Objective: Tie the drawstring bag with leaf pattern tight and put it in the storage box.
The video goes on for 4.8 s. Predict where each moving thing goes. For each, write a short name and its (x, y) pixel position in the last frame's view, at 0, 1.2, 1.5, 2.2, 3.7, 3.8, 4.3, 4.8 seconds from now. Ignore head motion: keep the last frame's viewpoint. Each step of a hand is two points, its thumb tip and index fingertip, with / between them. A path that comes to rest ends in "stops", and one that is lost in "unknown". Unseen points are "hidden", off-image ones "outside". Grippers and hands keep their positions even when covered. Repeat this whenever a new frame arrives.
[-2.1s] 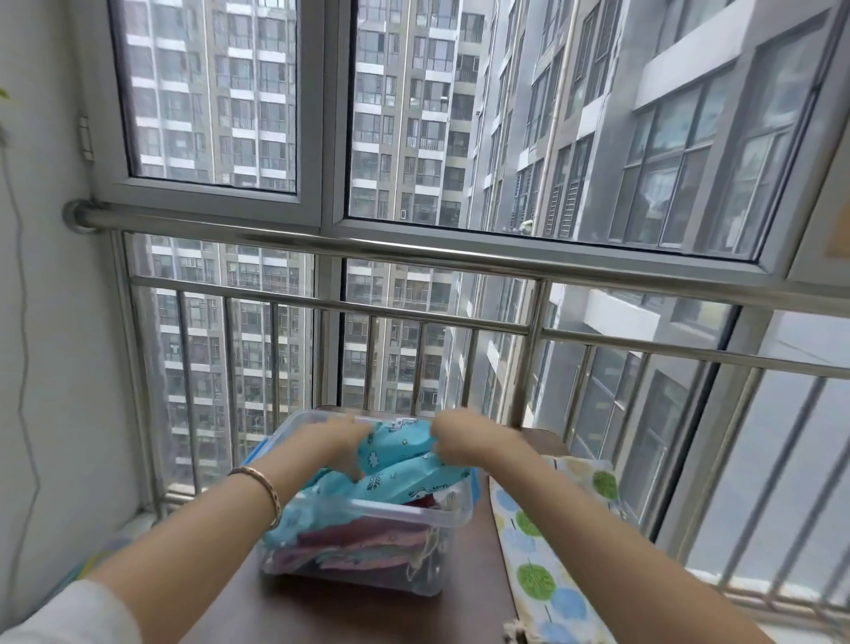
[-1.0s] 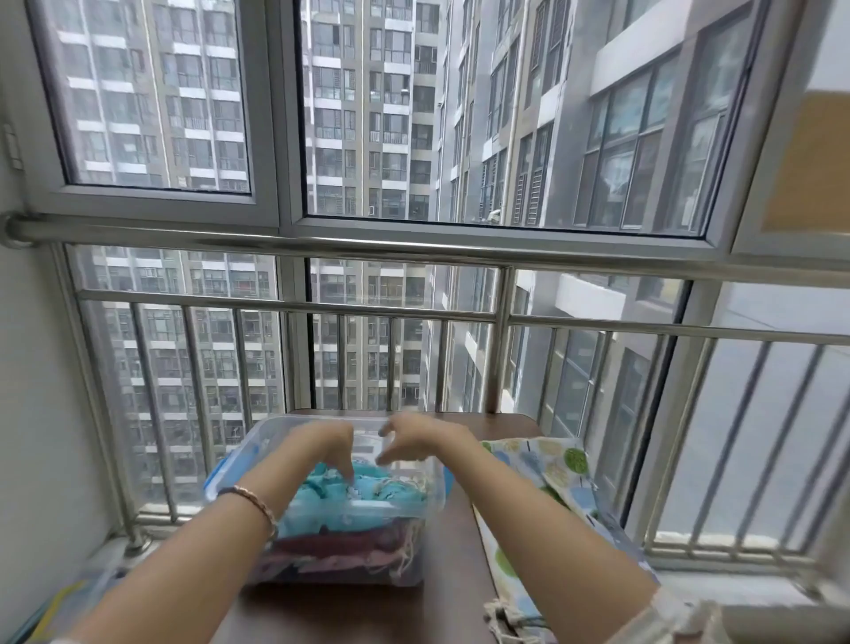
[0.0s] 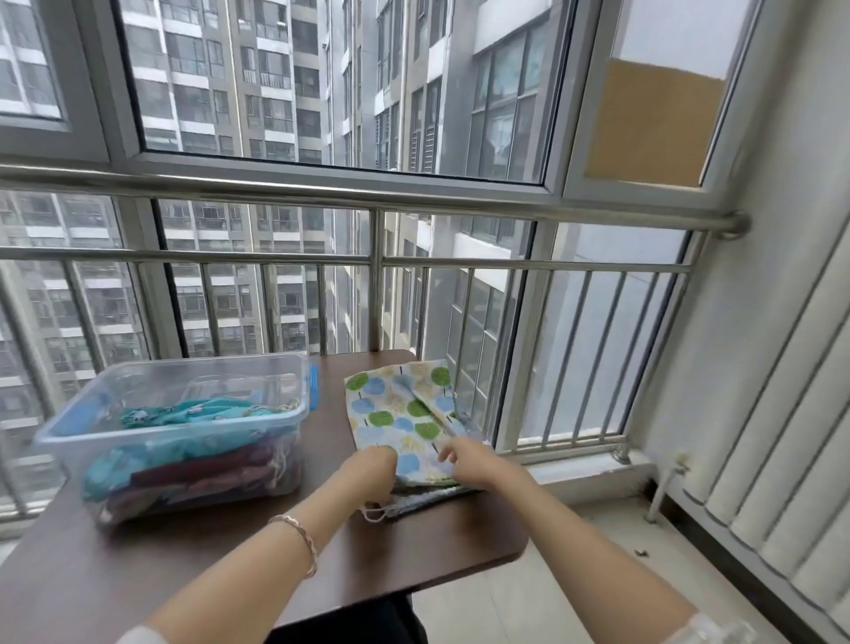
leaf-pattern drawstring bag: (405, 422) (369, 352) (368, 352) (364, 335) (342, 375) (338, 375) (297, 398) (282, 435)
left hand: (384, 476)/(383, 476) (353, 321)/(365, 325) (350, 314)/(359, 318) (430, 475)/(423, 450) (301, 271)/(307, 269) (290, 263)/(294, 258) (269, 275)/(272, 275) (198, 334)/(193, 348)
right hand: (458, 471)/(443, 464) (402, 346)/(384, 350) (403, 332)/(387, 329) (394, 303)/(380, 294) (387, 246)/(378, 262) (386, 241)/(377, 256) (371, 280)/(381, 303) (376, 315)/(411, 354)

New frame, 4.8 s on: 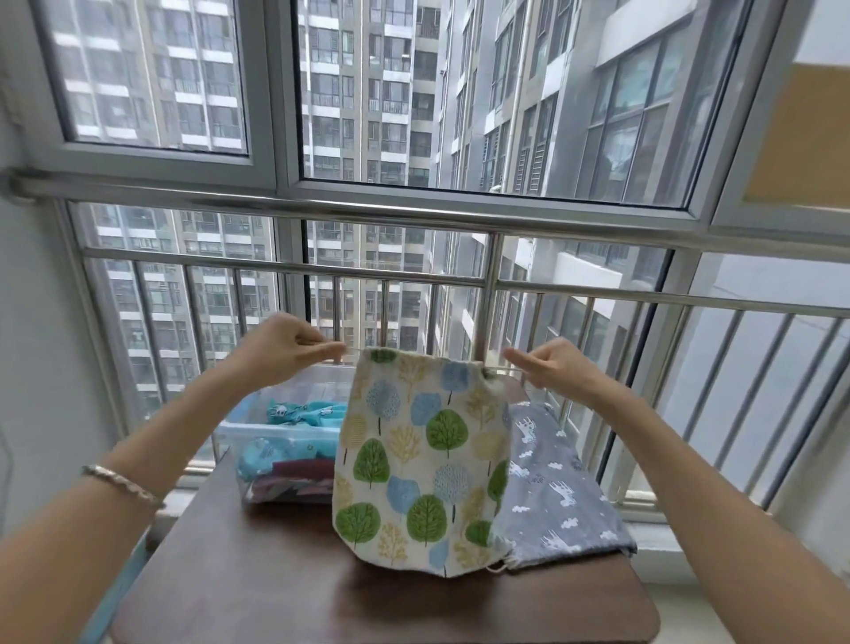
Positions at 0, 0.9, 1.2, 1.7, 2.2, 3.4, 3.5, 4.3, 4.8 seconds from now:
leaf-pattern drawstring bag: (422, 462) (416, 494) (408, 515) (415, 518) (424, 492) (418, 511) (416, 509) (422, 507) (422, 498)
left hand: (348, 350)/(339, 360) (410, 325)/(426, 298) (427, 341)/(439, 355) (439, 390)/(434, 407) (394, 377)/(394, 370) (450, 350)/(448, 352) (446, 351)/(438, 356) (436, 322)/(442, 324) (459, 347)/(441, 363)
right hand: (509, 347)/(538, 390) (405, 360)/(394, 377) (400, 381)/(388, 403) (439, 383)/(424, 384) (497, 348)/(489, 341) (451, 346)/(432, 341) (470, 326)/(438, 347) (444, 404)/(431, 404) (444, 373)/(428, 383)

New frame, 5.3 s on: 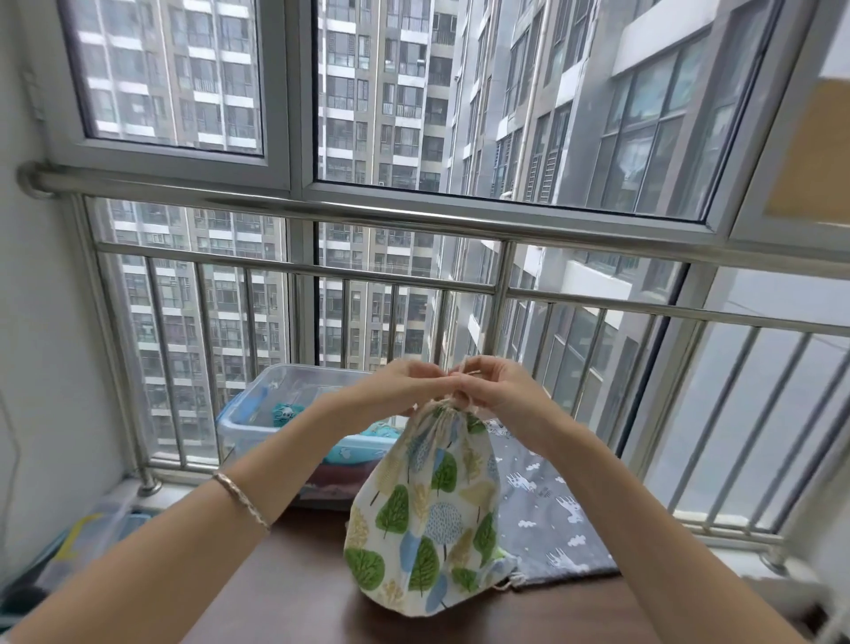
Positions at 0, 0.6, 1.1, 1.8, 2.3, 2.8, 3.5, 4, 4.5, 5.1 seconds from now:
leaf-pattern drawstring bag: (426, 511) (430, 509) (433, 502) (426, 492) (414, 512) (414, 523) (420, 523) (419, 523) (421, 525) (425, 512)
left hand: (464, 383)/(460, 401) (466, 384)/(465, 396) (463, 375)/(462, 395) (424, 366)/(423, 376) (435, 375)/(437, 370) (446, 385)/(454, 370) (443, 403)/(439, 407) (438, 390)/(436, 414) (444, 394)/(449, 408) (433, 391)/(437, 418)
right hand: (448, 384)/(447, 384) (460, 396)/(460, 379) (456, 387)/(457, 388) (481, 392)/(482, 397) (438, 385)/(432, 417) (426, 415)/(423, 413) (440, 403)/(444, 418) (440, 400)/(447, 394) (440, 394)/(443, 403) (451, 456)/(442, 437)

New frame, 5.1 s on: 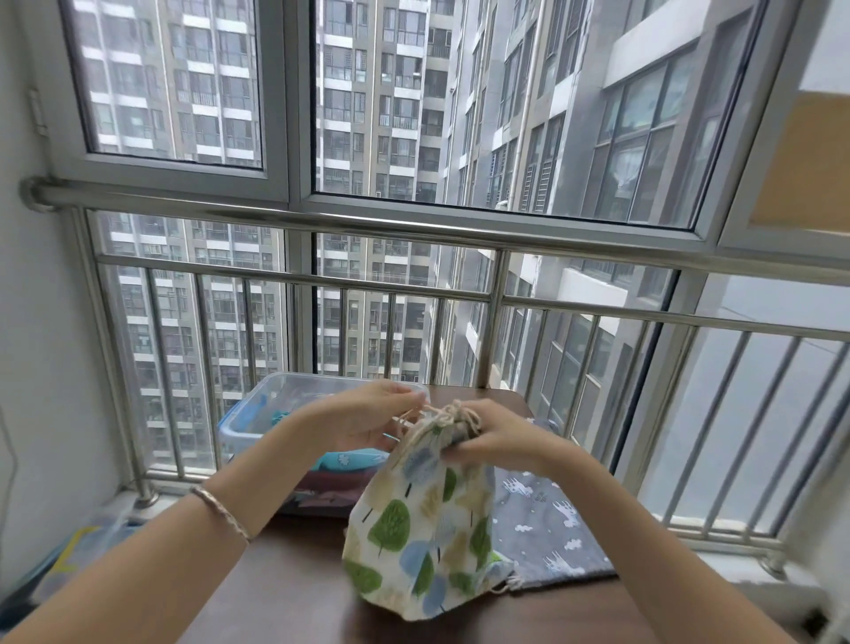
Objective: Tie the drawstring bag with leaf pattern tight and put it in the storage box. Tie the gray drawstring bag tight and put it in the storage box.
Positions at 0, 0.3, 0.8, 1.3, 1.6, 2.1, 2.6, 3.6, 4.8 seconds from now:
leaf-pattern drawstring bag: (422, 515) (445, 453) (425, 358) (371, 369) (338, 394) (345, 399) (340, 415) (353, 433) (353, 433)
gray unicorn drawstring bag: (542, 524) (542, 524) (542, 524) (542, 524) (542, 524) (542, 524) (542, 524) (548, 504) (548, 444)
left hand: (429, 397)/(434, 424) (449, 441)/(460, 454) (488, 447)/(497, 467) (341, 352)/(335, 359) (301, 371)/(290, 366) (339, 436)/(346, 409) (323, 440)/(330, 423) (525, 577)/(514, 549) (451, 344)/(453, 348)
right hand: (447, 461)/(438, 442) (451, 364)/(452, 355) (462, 260)/(455, 248) (495, 373)/(489, 357) (429, 403)/(417, 396) (385, 424)/(386, 432) (377, 445)/(384, 441) (564, 514)/(550, 525) (582, 322)/(575, 308)

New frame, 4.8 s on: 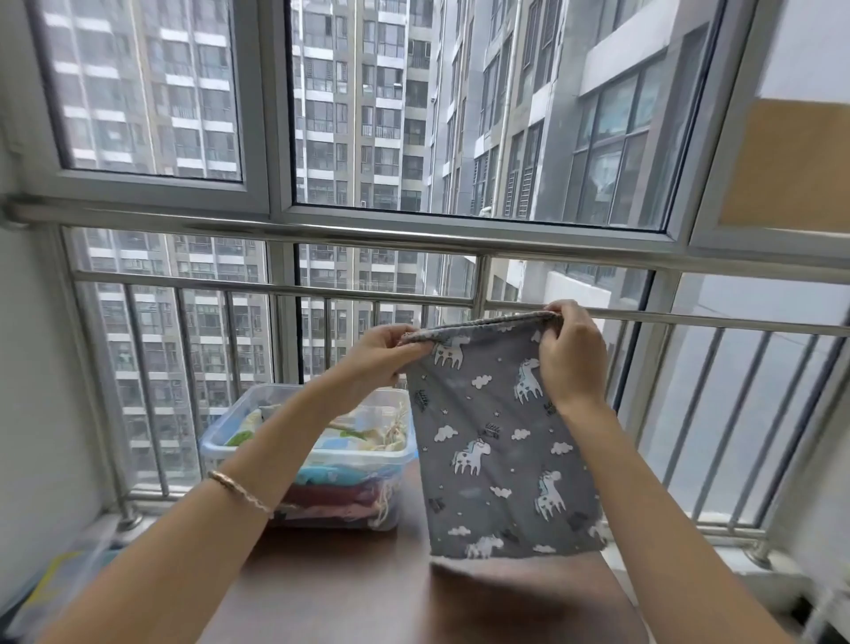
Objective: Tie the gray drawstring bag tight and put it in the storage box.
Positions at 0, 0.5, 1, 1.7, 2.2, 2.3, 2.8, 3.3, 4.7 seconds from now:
gray unicorn drawstring bag: (502, 438) (423, 495) (422, 501) (423, 511) (421, 513) (425, 515) (430, 511) stops
left hand: (430, 349)/(431, 353) (367, 381)/(366, 389) (290, 366)/(298, 371) (381, 381)/(386, 372) (447, 347)/(451, 380) (435, 356)/(433, 412) (449, 375)/(436, 385) (449, 383)/(448, 403) (373, 355)/(383, 375)
right hand: (556, 323)/(550, 311) (498, 397)/(494, 404) (526, 395)/(533, 401) (455, 412)/(450, 406) (407, 389)/(403, 409) (417, 383)/(409, 412) (446, 360)/(431, 383) (450, 391)/(449, 377) (469, 373)/(460, 379)

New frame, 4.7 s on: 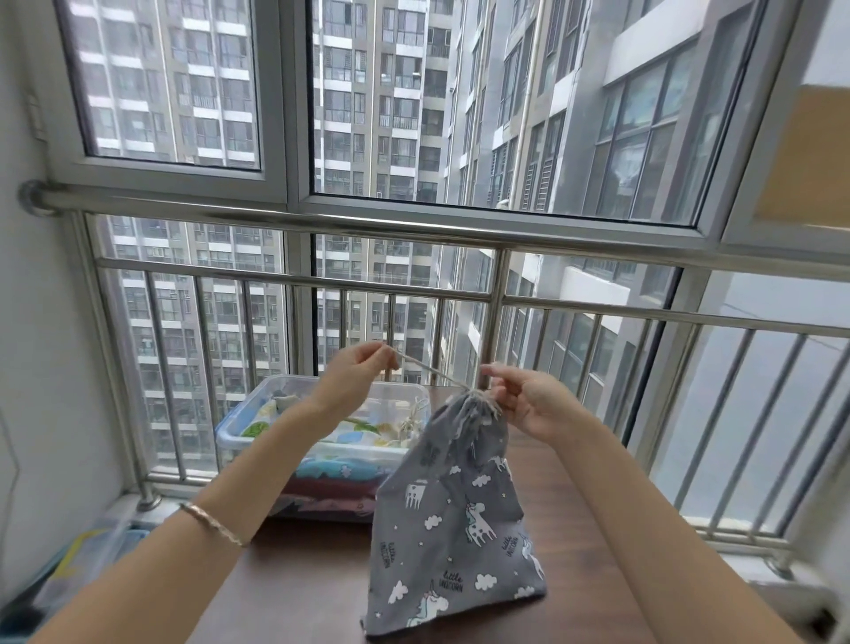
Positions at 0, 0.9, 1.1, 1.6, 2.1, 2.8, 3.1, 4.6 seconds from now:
left hand: (391, 350)/(401, 370) (460, 380)/(459, 385) (470, 388)/(460, 403) (465, 404)/(457, 415) (462, 373)/(458, 388) (460, 374)/(463, 389) (448, 386)/(453, 395) (458, 401)/(449, 379)
right hand: (488, 371)/(479, 376) (464, 374)/(455, 389) (461, 381)/(461, 384) (476, 404)/(478, 410) (466, 389)/(474, 370) (452, 378)/(454, 380) (487, 373)/(482, 385) (455, 413)/(451, 409)

